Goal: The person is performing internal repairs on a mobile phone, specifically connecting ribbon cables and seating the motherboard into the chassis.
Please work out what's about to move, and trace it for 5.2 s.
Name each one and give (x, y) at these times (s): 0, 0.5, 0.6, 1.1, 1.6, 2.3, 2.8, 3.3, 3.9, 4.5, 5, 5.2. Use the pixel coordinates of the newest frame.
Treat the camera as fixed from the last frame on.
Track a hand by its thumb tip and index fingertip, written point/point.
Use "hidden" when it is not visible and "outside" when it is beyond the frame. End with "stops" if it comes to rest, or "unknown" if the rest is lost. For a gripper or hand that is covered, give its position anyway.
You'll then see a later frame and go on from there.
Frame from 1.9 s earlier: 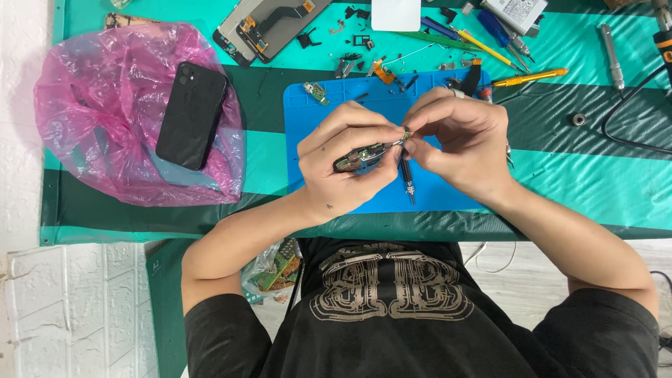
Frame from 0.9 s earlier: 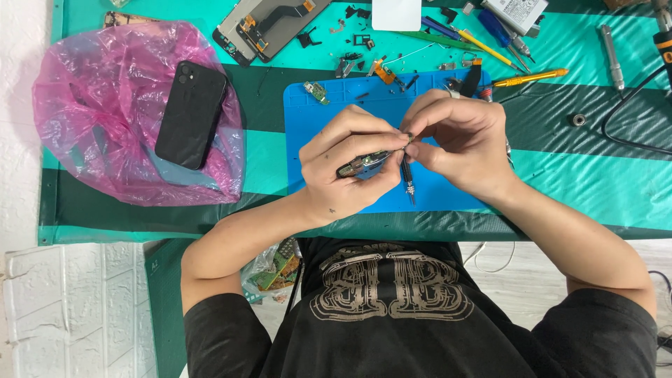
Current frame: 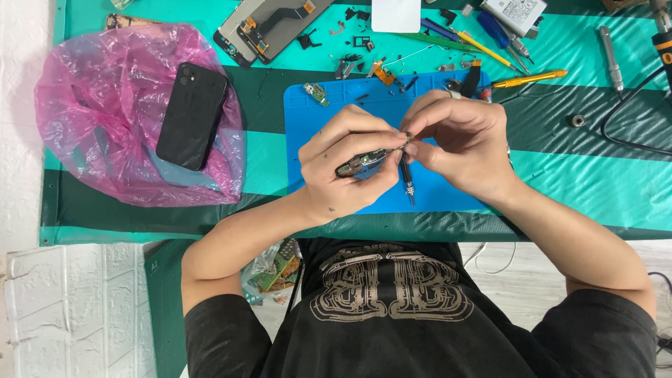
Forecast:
opened phone chassis with motherboard: (369, 160) (367, 159) (367, 159) (368, 161) (367, 161) (368, 164) (368, 170) (378, 157) (381, 159) (381, 168) stops
left hand: (398, 143)/(401, 140) (397, 142)/(397, 140) (397, 143)/(398, 138) (397, 146)/(400, 141) (401, 147)/(400, 142) (400, 150)/(401, 146) (400, 155)/(401, 152) (400, 181)/(398, 176) (394, 175)/(387, 176) (385, 177)/(389, 180) (380, 177)/(388, 178) (379, 177)/(387, 177)
right hand: (401, 146)/(405, 135) (401, 146)/(404, 131) (401, 146)/(404, 130) (401, 148)/(406, 135) (402, 150)/(411, 139) (403, 149)/(407, 139) (399, 150)/(405, 141) (399, 162)/(402, 153) (400, 168)/(402, 156) (404, 177)/(403, 161) (400, 169)/(399, 155) (402, 169)/(398, 153)

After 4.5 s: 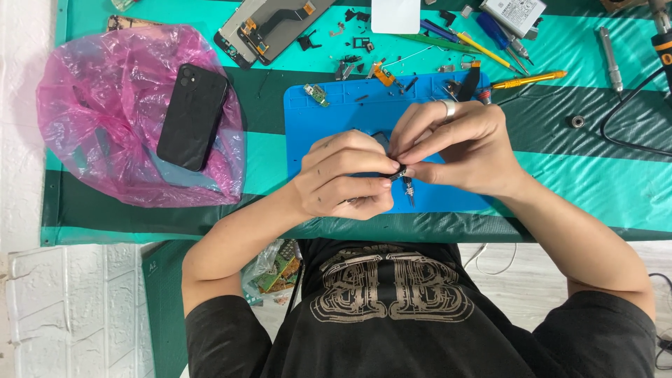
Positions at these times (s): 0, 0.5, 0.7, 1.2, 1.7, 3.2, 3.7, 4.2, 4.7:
opened phone chassis with motherboard: (380, 168) (375, 168) (375, 168) (373, 162) (374, 160) (386, 139) (393, 133) (394, 128) (394, 126)
left hand: (384, 177)/(388, 180) (379, 177)/(387, 177) (378, 177)/(385, 177) (370, 162)/(379, 167) (376, 162)/(381, 164) (387, 136)/(377, 127) (382, 127)/(383, 126) stops
right hand: (403, 177)/(402, 161) (399, 169)/(397, 155) (400, 169)/(397, 153) (394, 161)/(393, 149) (395, 155)/(400, 145) (399, 151)/(401, 143) (398, 149)/(400, 140) (397, 155)/(399, 141) (397, 156)/(397, 140)

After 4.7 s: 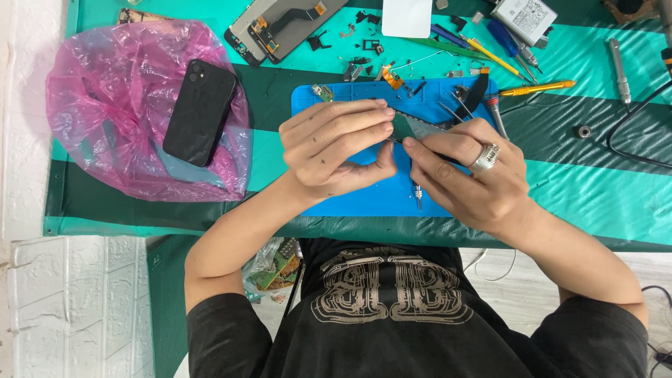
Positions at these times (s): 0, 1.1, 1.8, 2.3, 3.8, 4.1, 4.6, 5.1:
opened phone chassis with motherboard: (406, 129) (409, 128) (411, 133) (409, 136) (395, 80) (388, 65) (379, 36) (387, 58)
left hand: (393, 130)/(395, 127) (400, 134)/(400, 137) (400, 136)/(400, 142) (398, 139)/(396, 145) (331, 59)/(328, 52) (320, 53)/(312, 37) (303, 53)/(309, 27) (324, 66)/(319, 23)
right hand: (408, 160)/(408, 143) (422, 147)/(415, 142) (425, 145)/(418, 146) (420, 148)/(414, 147) outside outside outside outside

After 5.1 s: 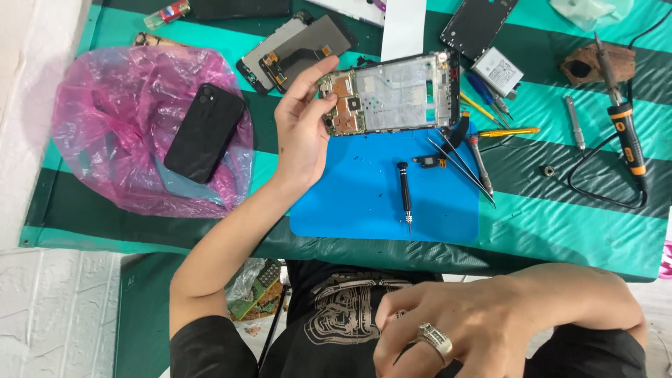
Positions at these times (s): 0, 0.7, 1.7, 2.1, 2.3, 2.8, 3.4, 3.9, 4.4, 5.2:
opened phone chassis with motherboard: (388, 94) (400, 116) (399, 150) (399, 174) (387, 162) (388, 169) (389, 167) (390, 166) (400, 167) (402, 167)
left hand: (332, 96)/(332, 61) (336, 99)/(341, 72) (355, 120)/(379, 108) (390, 143)/(379, 83) (392, 139)/(396, 102) (398, 154)/(412, 137) (405, 162)/(409, 140) (392, 158)/(399, 134) (397, 163)/(403, 139) (398, 156)/(404, 126)
right hand: outside outside (427, 218)/(433, 232) (411, 162)/(415, 153) (404, 166)/(412, 152) (413, 161)/(413, 151) (412, 161)/(415, 156) (411, 157)/(415, 153) (422, 158)/(432, 158) (421, 157)/(427, 154)

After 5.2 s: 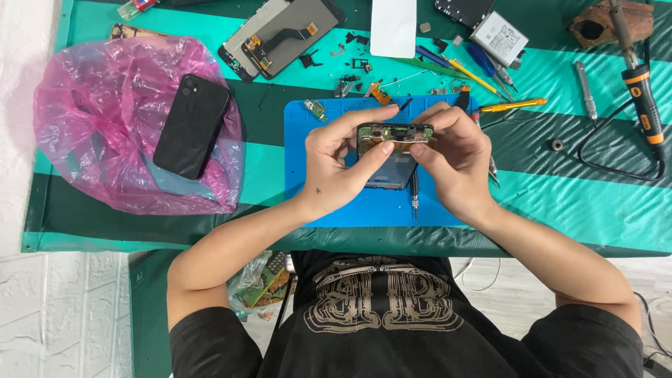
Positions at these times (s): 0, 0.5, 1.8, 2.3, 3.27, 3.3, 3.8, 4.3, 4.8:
opened phone chassis with motherboard: (392, 154) (385, 154) (392, 148) (432, 111) (334, 69) (334, 69) (338, 68) (336, 65) (390, 94)
black precision screwdriver: (414, 188) (414, 188) (414, 188) (414, 188) (414, 188) (414, 188) (415, 183) (418, 173) (433, 172)
left hand: (387, 143)/(391, 111) (392, 154)/(386, 139) (394, 149)/(388, 123) (408, 157)/(412, 136) (338, 92)/(323, 54) (339, 93)/(325, 55) (329, 97)/(307, 52) (339, 89)/(320, 47) (377, 120)/(377, 76)
right hand: (413, 142)/(419, 139) (399, 150)/(409, 147) (418, 138)/(421, 134) (474, 98)/(485, 89) (419, 152)/(404, 140) (418, 152)/(405, 140) (394, 180)/(395, 150) (407, 153)/(402, 146) (424, 119)/(422, 94)

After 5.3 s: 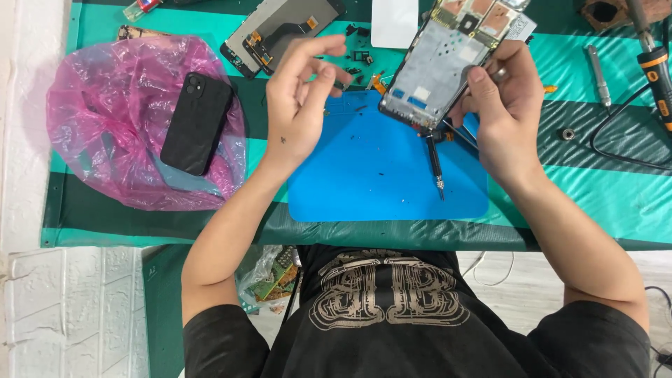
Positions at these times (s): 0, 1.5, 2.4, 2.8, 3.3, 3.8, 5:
opened phone chassis with motherboard: (449, 57) (348, 101) (308, 162) (320, 159) (328, 169) stops
black precision screwdriver: (435, 164) (435, 164) (431, 156) (442, 140) (421, 186) (424, 177) (445, 152)
left hand: (329, 68)/(343, 43) (330, 97)/(326, 44) (296, 174)/(291, 120) (305, 170)/(302, 117) (349, 137)/(349, 140) (356, 133)/(351, 141) (369, 103)/(386, 102)
right hand: (475, 68)/(486, 72) (429, 115)/(413, 96) (427, 164)/(430, 139) (445, 148)/(416, 133) (416, 192)/(409, 182) (418, 184)/(414, 177) (436, 158)/(430, 145)

